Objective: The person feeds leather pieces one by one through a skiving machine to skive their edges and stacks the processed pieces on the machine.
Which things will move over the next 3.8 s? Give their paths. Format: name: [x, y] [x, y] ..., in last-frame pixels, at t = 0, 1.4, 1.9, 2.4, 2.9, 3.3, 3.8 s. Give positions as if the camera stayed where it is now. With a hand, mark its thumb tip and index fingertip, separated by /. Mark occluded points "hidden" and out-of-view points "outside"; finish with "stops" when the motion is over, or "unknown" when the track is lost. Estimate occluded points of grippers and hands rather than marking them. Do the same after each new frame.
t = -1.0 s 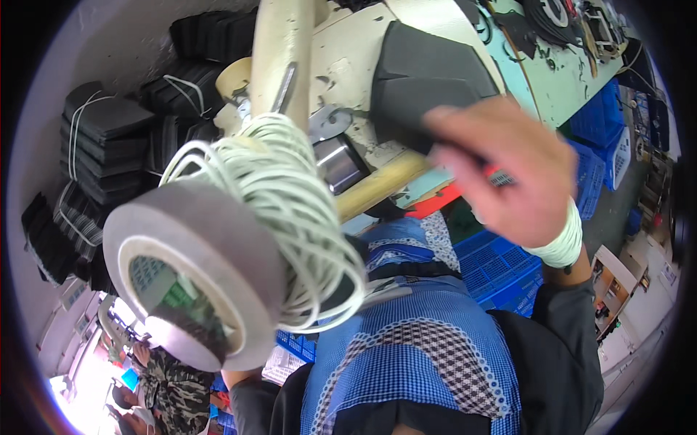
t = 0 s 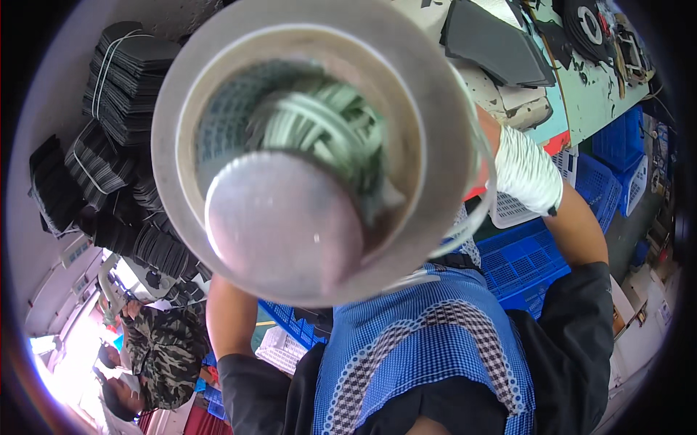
dark grey leather piece: hidden [483, 34] [469, 98] hidden hidden hidden hidden
bunch of dark leather pieces: hidden [366, 256] [391, 279] [394, 259] hidden hidden hidden
dark grey leather piece: hidden hidden hidden [453, 73] [464, 38] hidden hidden
dark grey leather piece: hidden hidden hidden hidden hidden [448, 49] [396, 64]
left hand: [310, 187]/[308, 187] [350, 242]/[347, 231] [358, 253]/[368, 238] [384, 240]/[392, 223] [291, 186]/[293, 179] [322, 217]/[328, 229] [376, 198]/[380, 192]
right hand: [416, 158]/[400, 117] [500, 68]/[505, 54] [416, 273]/[412, 230] [465, 84]/outside [433, 127]/[426, 97] [473, 117]/[471, 97] [472, 187]/[488, 191]

